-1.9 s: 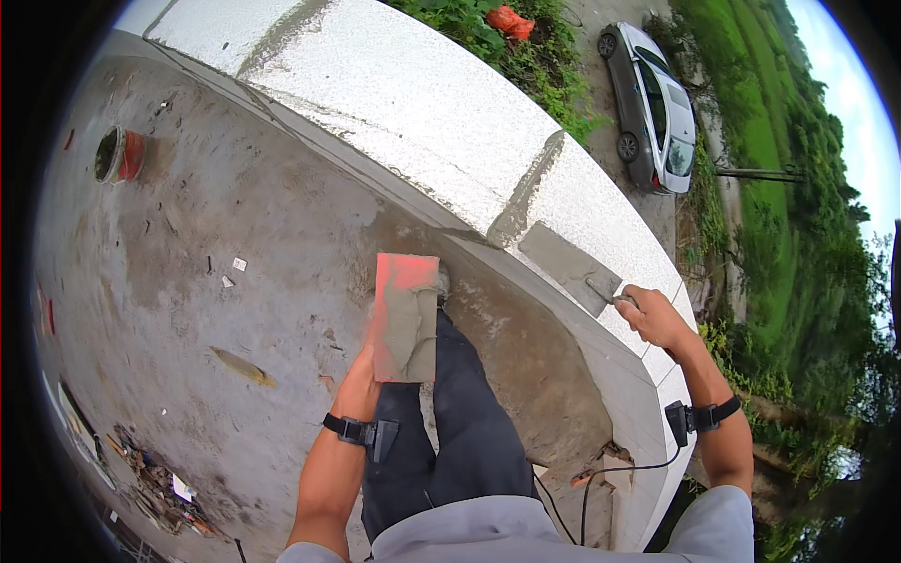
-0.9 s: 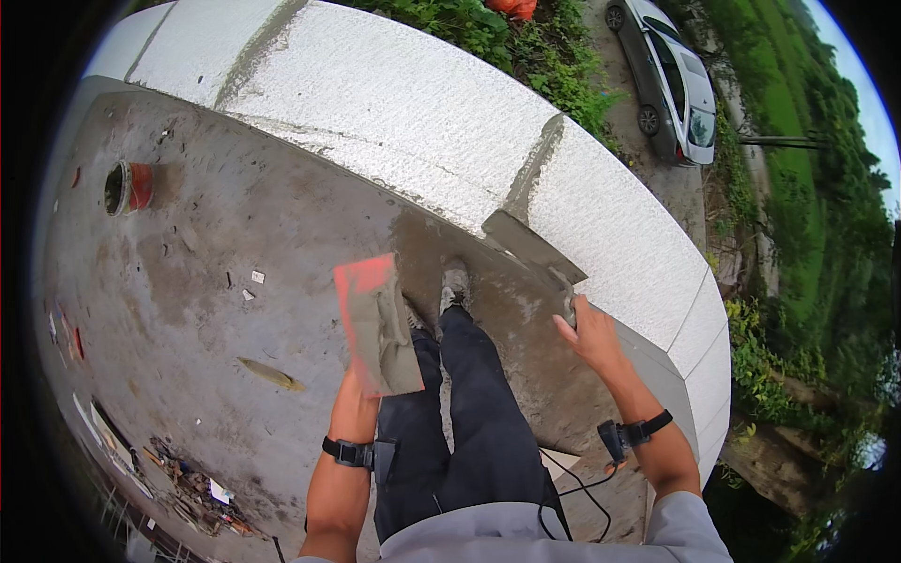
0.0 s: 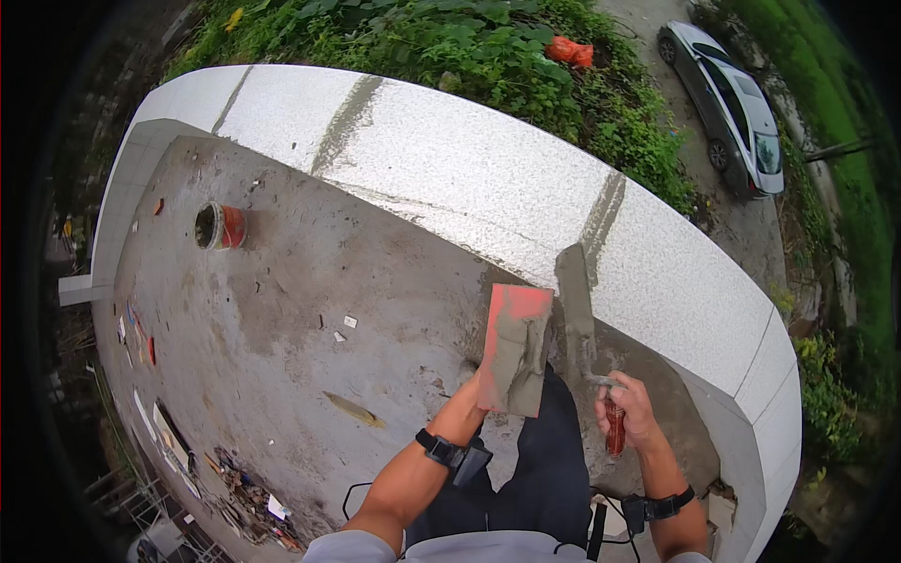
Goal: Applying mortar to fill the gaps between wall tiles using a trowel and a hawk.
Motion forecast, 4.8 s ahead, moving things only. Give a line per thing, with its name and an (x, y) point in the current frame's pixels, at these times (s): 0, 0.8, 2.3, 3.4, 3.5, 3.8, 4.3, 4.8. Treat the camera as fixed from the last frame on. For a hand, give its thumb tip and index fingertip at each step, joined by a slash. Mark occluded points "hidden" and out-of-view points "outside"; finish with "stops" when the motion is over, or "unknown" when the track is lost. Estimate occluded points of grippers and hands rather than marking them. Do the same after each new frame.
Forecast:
red mortar hawk: (515, 350) (585, 411) (656, 473) (616, 455) (611, 457) (588, 469) (518, 450) (512, 446)
steel trowel with red handle: (581, 335) (612, 492) (697, 523) (683, 468) (674, 467) (655, 455) (618, 350) (614, 329)
left hand: (517, 338)/(533, 340) (589, 391)/(602, 392) (674, 452)/(678, 453) (623, 447)/(631, 448) (621, 447)/(628, 448) (610, 443)/(619, 446) (518, 437)/(531, 435) (511, 434)/(524, 431)
right hand: (613, 390)/(605, 398) (605, 537)/(610, 529) (707, 520)/(715, 513) (680, 527)/(674, 534) (674, 528)/(669, 536) (657, 515)/(658, 524) (629, 382)/(643, 384) (625, 368)/(641, 368)

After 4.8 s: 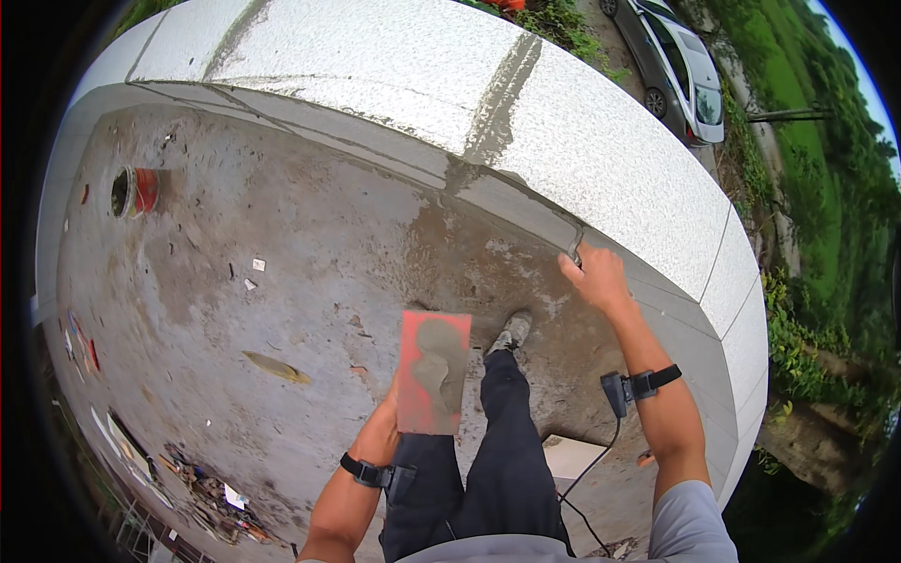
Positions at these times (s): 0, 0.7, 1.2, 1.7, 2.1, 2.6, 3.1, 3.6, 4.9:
red mortar hawk: (432, 373) (441, 378) (447, 375) (449, 375) (448, 379) (466, 383) (516, 382) (546, 373) (590, 372)
steel trowel with red handle: (543, 213) (581, 218) (583, 222) (606, 234) (622, 250) (638, 259) (648, 271) (662, 279) (679, 333)
left hand: (429, 356)/(446, 353) (438, 361)/(454, 358) (443, 364)/(456, 358) (446, 362)/(460, 357) (446, 366)/(457, 361) (464, 364)/(475, 359) (519, 365)/(527, 361) (550, 356)/(553, 351) (591, 348)/(598, 351)
right hand: (562, 258)/(583, 261) (596, 272)/(611, 274) (598, 278)/(616, 282) (620, 288)/(636, 291) (635, 301)/(648, 303) (652, 308)/(661, 310) (666, 317)/(672, 316) (680, 321)/(686, 321) (692, 363)/(701, 367)

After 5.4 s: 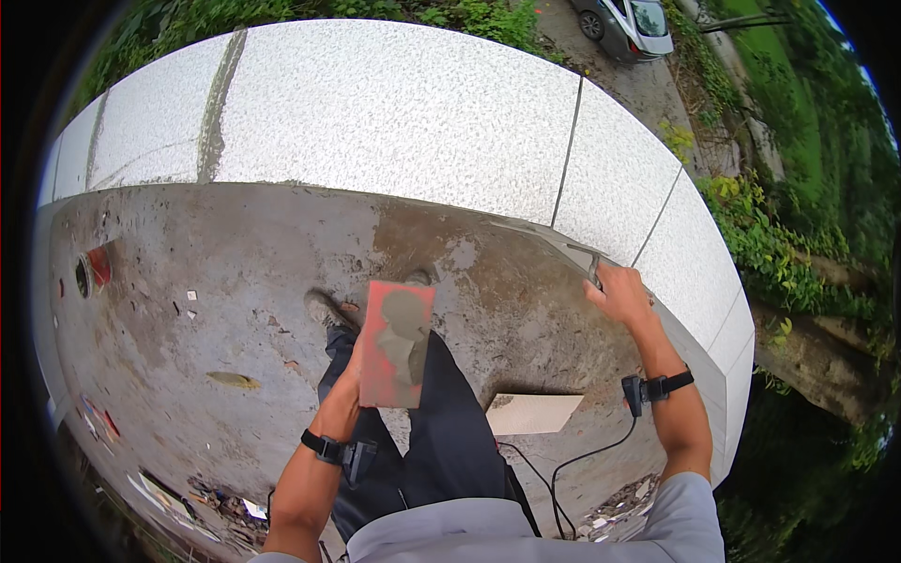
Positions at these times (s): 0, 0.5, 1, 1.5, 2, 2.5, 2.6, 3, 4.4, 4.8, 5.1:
red mortar hawk: (397, 343) (398, 338) (393, 342) (382, 347) (370, 355) (377, 355) stops
steel trowel with red handle: (562, 249) (546, 238) (531, 221) (486, 213) (509, 194) (524, 196) (544, 195) (558, 230) (574, 219) (611, 257) (559, 303)
left hand: (384, 318)/(407, 318) (385, 309)/(410, 311) (377, 316)/(401, 315) (364, 323)/(387, 318) (353, 331)/(375, 328) (361, 333)/(386, 332) (364, 332)/(388, 331) (370, 328)/(395, 327) (373, 321)/(403, 320) (369, 326)/(395, 327) (367, 327)/(391, 335)
right hand: (587, 284)/(604, 281) (568, 281)/(587, 278) (557, 274)/(577, 272) (517, 266)/(544, 264) (538, 253)/(558, 255) (551, 256)/(569, 259) (569, 256)/(585, 258) (593, 278)/(609, 273) (626, 252)/(640, 249) (632, 310)/(641, 317) (555, 348)/(550, 362)

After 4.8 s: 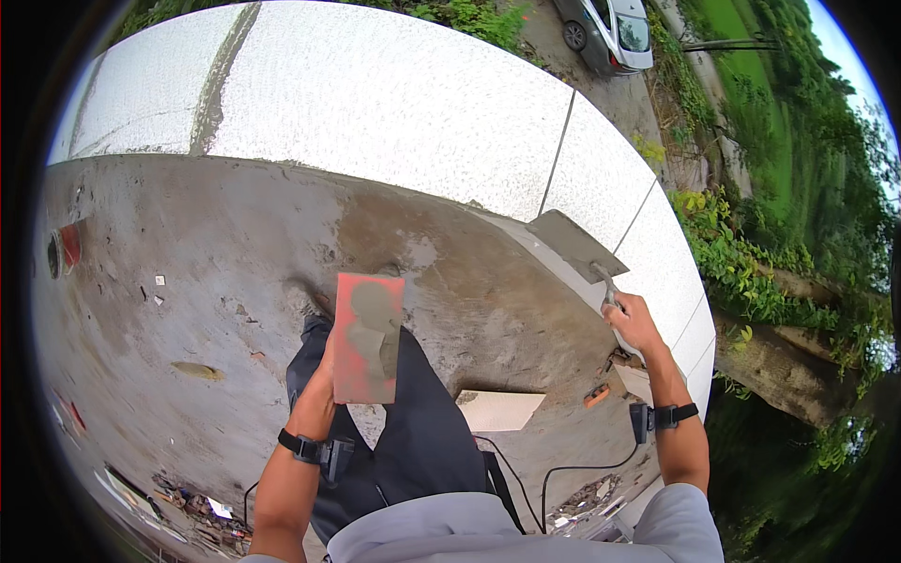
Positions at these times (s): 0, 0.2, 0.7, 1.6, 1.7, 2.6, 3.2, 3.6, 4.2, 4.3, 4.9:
red mortar hawk: (367, 338) (364, 340) (303, 341) (267, 332) (256, 328) (208, 320) (152, 362) (144, 360) (204, 284) (187, 277) (159, 327)
steel trowel with red handle: (587, 258) (536, 299) (421, 189) (410, 264) (389, 251) (331, 247) (219, 237) (176, 246) (250, 330) (271, 342) (262, 207)
left hand: (354, 314)/(379, 316) (350, 316)/(373, 325) (302, 316)/(322, 325) (272, 330)/(285, 330) (243, 344)/(252, 336) (204, 353)/(213, 334) (145, 349)/(161, 345) (137, 349)/(151, 343) (198, 257)/(216, 264) (186, 249)/(204, 258) (153, 305)/(170, 310)
right hand: (605, 308)/(613, 314) (532, 342)/(526, 355) (425, 243)/(410, 264) (415, 285)/(397, 287) (387, 286)/(367, 287) (332, 285)/(314, 290) (218, 271)/(205, 283) (187, 271)/(177, 287) (297, 359)/(307, 370) (313, 364)/(324, 374) (269, 269)/(286, 260)

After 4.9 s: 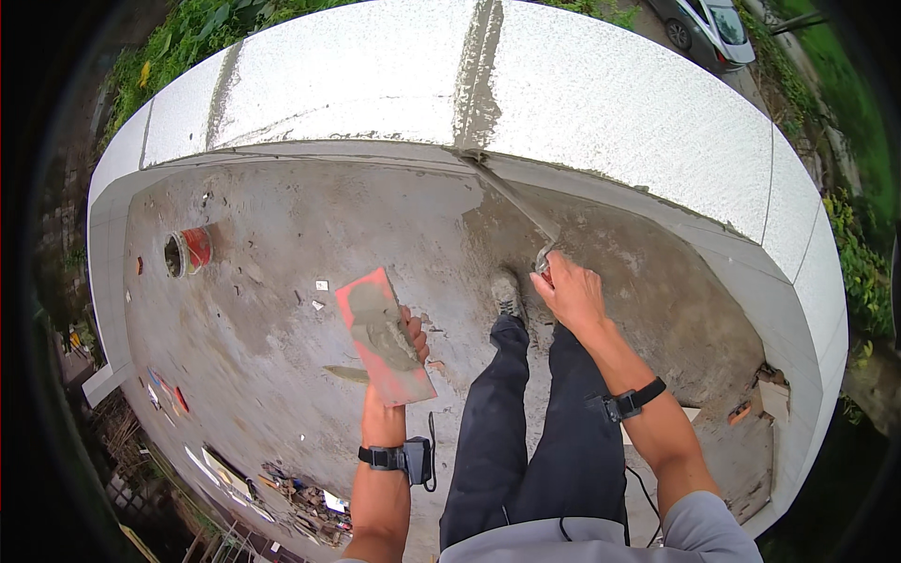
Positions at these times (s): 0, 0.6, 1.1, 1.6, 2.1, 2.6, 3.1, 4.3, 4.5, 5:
red mortar hawk: (386, 338) (402, 343) (424, 332) (477, 318) (487, 321) (539, 317) (573, 316) (690, 289) (723, 282) (743, 312)
steel trowel with red handle: (525, 214) (572, 224) (654, 252) (711, 281) (690, 276) (750, 301) (700, 274) (754, 359) (776, 341) (801, 272)
left hand: (376, 312)/(403, 319) (401, 318)/(420, 333) (424, 307)/(448, 318) (484, 291)/(498, 309) (491, 292)/(508, 310) (547, 289)/(558, 309) (581, 290)/(589, 311) (689, 283)/(695, 293) (721, 268)/(726, 279) (755, 281)/(753, 290)
right hand: (536, 279)/(554, 270) (572, 298)/(592, 299) (654, 317)/(667, 314) (703, 336)/(714, 333) (681, 325)/(690, 319) (738, 343)/(746, 341) (686, 332)/(689, 334) (754, 419)/(759, 417) (771, 407)/(782, 403) (790, 332)/(793, 337)

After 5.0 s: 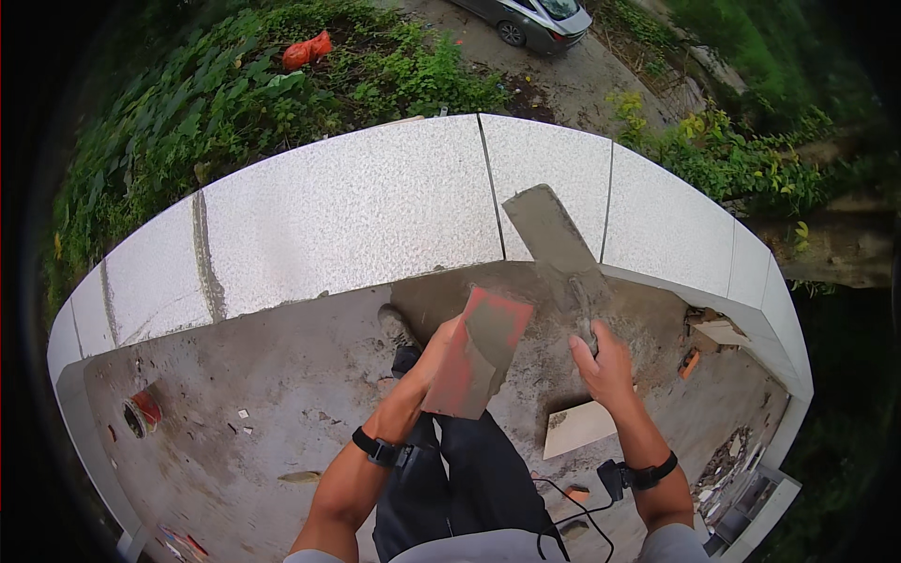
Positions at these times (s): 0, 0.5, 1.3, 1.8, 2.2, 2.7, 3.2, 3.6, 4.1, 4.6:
red mortar hawk: (477, 352) (374, 383) (379, 388) (380, 392) (377, 390) (389, 387) (421, 331) (514, 282) (547, 299) (529, 316)
steel trowel with red handle: (565, 262) (508, 170) (547, 196) (519, 141) (520, 269) (524, 281) (573, 251) (575, 302) (642, 193) (645, 188)
left hand: (474, 317)/(495, 318) (360, 354)/(390, 354) (365, 360)/(394, 364) (369, 364)/(395, 363) (366, 367)/(393, 367) (380, 361)/(407, 362) (411, 311)/(439, 315) (509, 252)/(530, 260) (549, 275)/(559, 277) (525, 298)/(537, 299)
right hand: (571, 340)/(588, 337) (515, 196)/(517, 215) (545, 233)/(549, 243) (522, 184)/(540, 186) (534, 307)/(531, 324) (530, 335)/(544, 330) (577, 312)/(580, 319) (598, 380)/(615, 368) (647, 227)/(635, 239) (644, 216)/(634, 230)

